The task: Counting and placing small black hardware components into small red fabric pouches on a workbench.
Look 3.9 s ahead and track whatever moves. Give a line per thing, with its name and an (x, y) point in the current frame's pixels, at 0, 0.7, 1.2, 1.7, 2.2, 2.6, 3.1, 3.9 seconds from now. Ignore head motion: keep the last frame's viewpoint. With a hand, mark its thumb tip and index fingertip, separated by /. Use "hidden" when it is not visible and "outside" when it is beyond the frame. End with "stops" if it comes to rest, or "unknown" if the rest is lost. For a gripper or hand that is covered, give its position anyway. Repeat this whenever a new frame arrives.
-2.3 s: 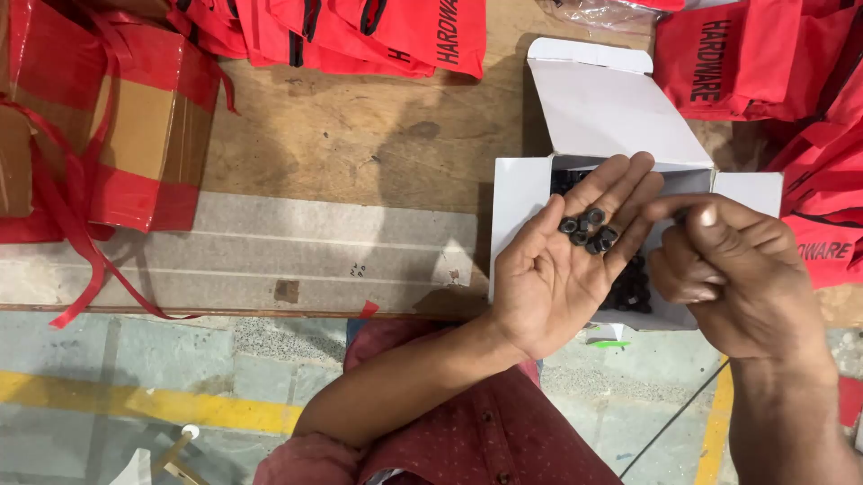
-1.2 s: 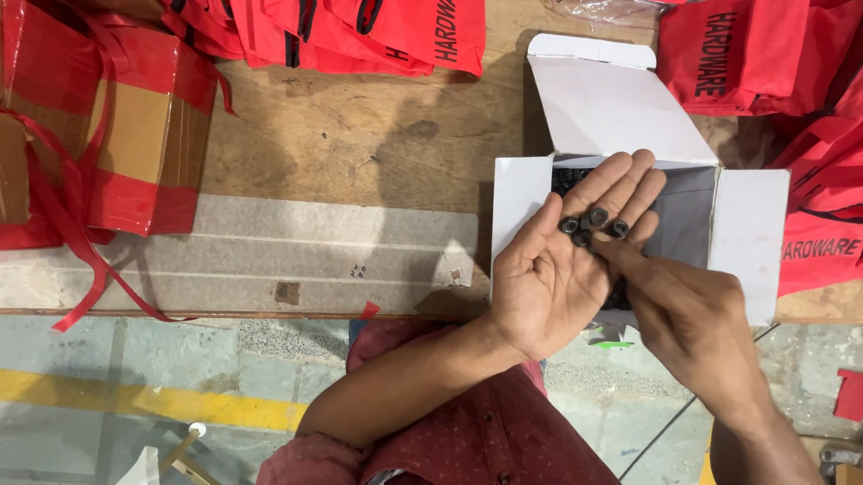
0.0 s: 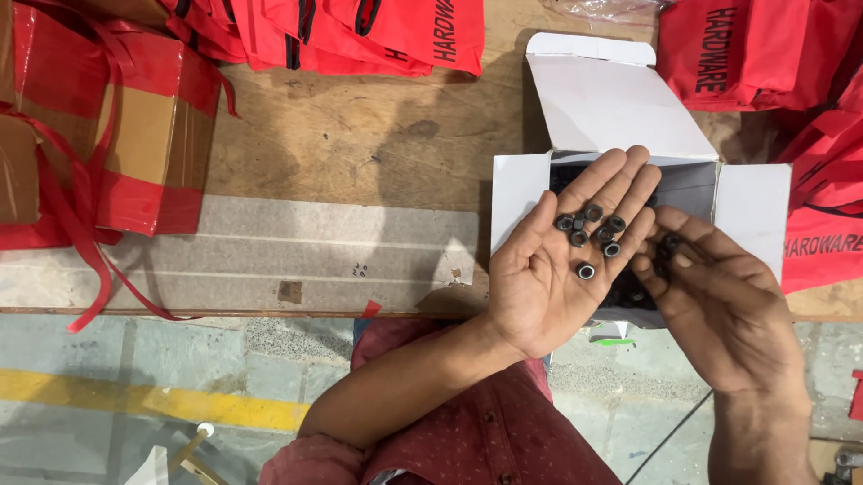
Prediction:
handful of black nuts: (592, 234) (592, 234) (587, 229) (523, 270) (468, 300) (452, 299) (491, 280) (621, 284)
left hand: (546, 189)/(621, 151) (549, 188)/(622, 152) (545, 182)/(617, 142) (468, 227)/(544, 166) (410, 260)/(479, 197) (390, 263)/(456, 194) (434, 259)/(495, 193) outside
right hand: (686, 257)/(662, 216) (667, 266)/(657, 222) (697, 239)/(707, 190) (614, 249)/(587, 193) (521, 279)/(510, 215) (552, 242)/(507, 210) (505, 226)/(469, 205) (653, 254)/(610, 243)

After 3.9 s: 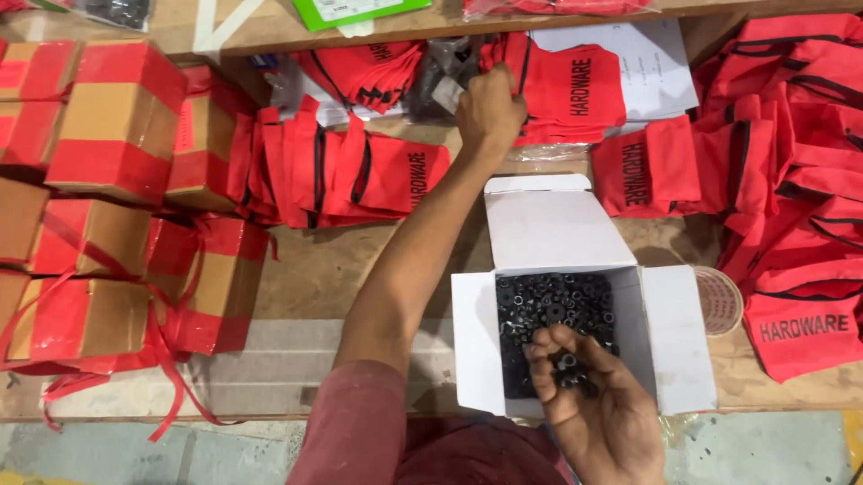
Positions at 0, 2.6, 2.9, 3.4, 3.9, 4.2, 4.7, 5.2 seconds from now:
handful of black nuts: (572, 370) hidden (474, 197) (399, 323) (366, 312) (375, 278) hidden hidden
red fabric hardware pouch: (564, 84) (246, 415) (288, 362) (322, 350) (349, 356) (340, 321) (335, 311) (331, 341)
left hand: (522, 96)/(511, 85) (242, 383)/(203, 331) (286, 352)/(286, 330) (323, 364)/(304, 343) (357, 352)/(329, 323) (375, 337)/(335, 277) (374, 333)/(330, 260) (339, 338)/(329, 265)
right hand: (595, 342)/(558, 334) (468, 165)/(461, 185) (456, 187)/(455, 193) (401, 307)/(385, 308) (362, 314)/(354, 306) (379, 306)/(360, 298) (376, 304)/(354, 288) (416, 289)/(379, 246)

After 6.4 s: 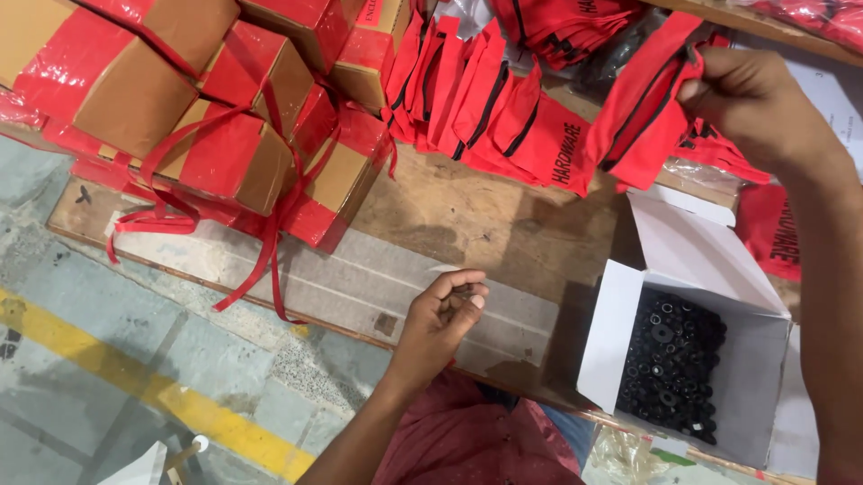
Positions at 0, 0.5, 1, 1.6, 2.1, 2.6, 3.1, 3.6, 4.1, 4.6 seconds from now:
red fabric hardware pouch: (647, 101) (584, 27) hidden hidden hidden hidden hidden hidden hidden hidden
handful of black nuts: hidden hidden hidden hidden hidden hidden (736, 353) (726, 345) (755, 347) (732, 343)
left hand: (480, 303)/(483, 277) (488, 314)/(491, 290) (596, 413)/(603, 324) (586, 388)/(592, 342) (580, 391)/(585, 344) (579, 388)/(585, 340) (573, 379)/(587, 340) (580, 374)/(596, 337) (660, 365)/(678, 311) (677, 300)/(723, 288)
right hand: (675, 95)/(663, 102) (662, 99)/(663, 72) (676, 351)/(665, 302) (673, 389)/(650, 317) (687, 407)/(626, 361) (672, 412)/(655, 393) (754, 346)/(725, 334) (763, 325)/(721, 324) (825, 336)/(751, 313) (760, 350)/(745, 316)

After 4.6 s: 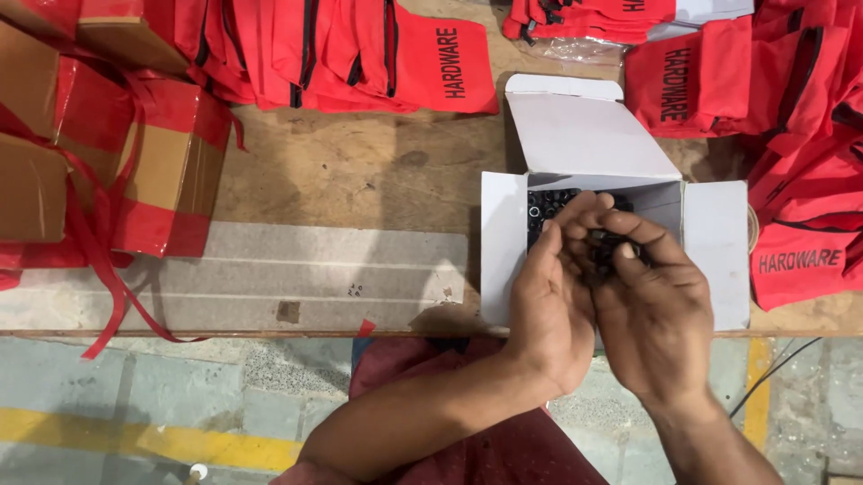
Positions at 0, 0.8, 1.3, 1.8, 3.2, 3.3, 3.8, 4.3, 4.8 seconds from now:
handful of black nuts: (607, 252) (576, 269) (573, 272) (431, 317) (286, 403) (290, 404) (342, 387) (344, 384) hidden
small bunch of black nuts: hidden hidden (659, 247) (596, 287) (392, 336) (389, 341) (397, 332) (408, 320) (402, 327)
left hand: (546, 224)/(591, 195) (545, 222)/(601, 190) (543, 224)/(599, 194) (417, 272)/(448, 254) (269, 359)/(307, 338) (274, 360)/(309, 333) (380, 358)/(388, 355) (341, 348)/(366, 333) (388, 336)/(414, 316)
right hand: (633, 251)/(613, 220) (718, 227)/(659, 237) (718, 229)/(640, 221) (697, 263)/(577, 251) (420, 295)/(360, 310) (435, 284)/(357, 307) (447, 275)/(369, 297) (445, 273)/(378, 291) (445, 272)/(372, 296)

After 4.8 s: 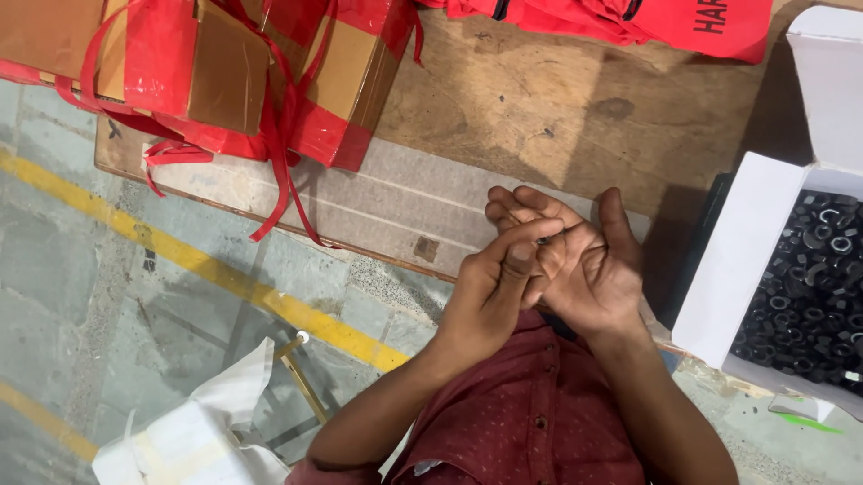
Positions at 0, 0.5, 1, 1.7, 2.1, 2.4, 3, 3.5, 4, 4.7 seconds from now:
handful of black nuts: hidden hidden hidden (483, 266) (500, 280) (512, 282) (475, 270) (472, 282) (478, 272) (506, 251)
small bunch of black nuts: (543, 240) (544, 241) (552, 230) (552, 224) (574, 216) (568, 220) (556, 227) (557, 226) (555, 228) (562, 227)
left hand: (529, 246)/(562, 231) (518, 226)/(558, 223) (549, 259)/(569, 256) (484, 245)/(508, 205) (509, 241)/(534, 211) (524, 237)/(550, 206) (481, 231)/(495, 202) (472, 231)/(502, 223) (537, 261)/(540, 242) (490, 220)/(525, 203)
right hand: (615, 188)/(521, 197) (613, 187)/(520, 209) (617, 186)/(520, 194) (611, 179)/(522, 187) (633, 174)/(542, 180) (616, 179)/(524, 184) (614, 177)/(526, 182) (619, 175)/(527, 181) (619, 175)/(526, 182) (610, 172)/(526, 178)

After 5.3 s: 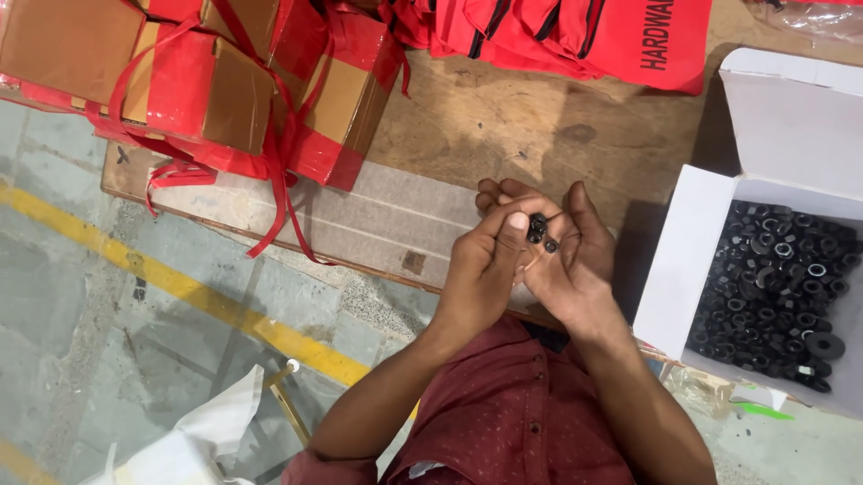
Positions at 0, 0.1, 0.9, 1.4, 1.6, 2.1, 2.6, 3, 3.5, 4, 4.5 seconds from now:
handful of black nuts: hidden hidden hidden (545, 249) (740, 217) hidden hidden hidden hidden hidden hidden
small bunch of black nuts: (541, 232) (539, 231) (540, 230) (532, 224) (529, 222) (532, 219) (536, 203) (539, 187) (524, 205) (520, 211) (518, 220)
three black nuts: hidden hidden hidden hidden hidden hidden hidden (489, 244) (471, 243) stops
left hand: (518, 216)/(549, 214) (512, 216)/(541, 215) (517, 237)/(541, 247) (539, 200)/(577, 203) (755, 218)/(794, 211) (525, 183)/(541, 150) (465, 192)/(499, 177) (446, 197)/(494, 165) (421, 200)/(475, 167) stops
right hand: (585, 183)/(507, 188) (585, 181)/(508, 189) (596, 182)/(507, 185) (588, 183)/(550, 201) (584, 167)/(505, 176) (564, 170)/(507, 177) (501, 185)/(482, 187) (585, 158)/(539, 165) (578, 171)/(504, 152) (549, 187)/(502, 158) (534, 220)/(502, 166)

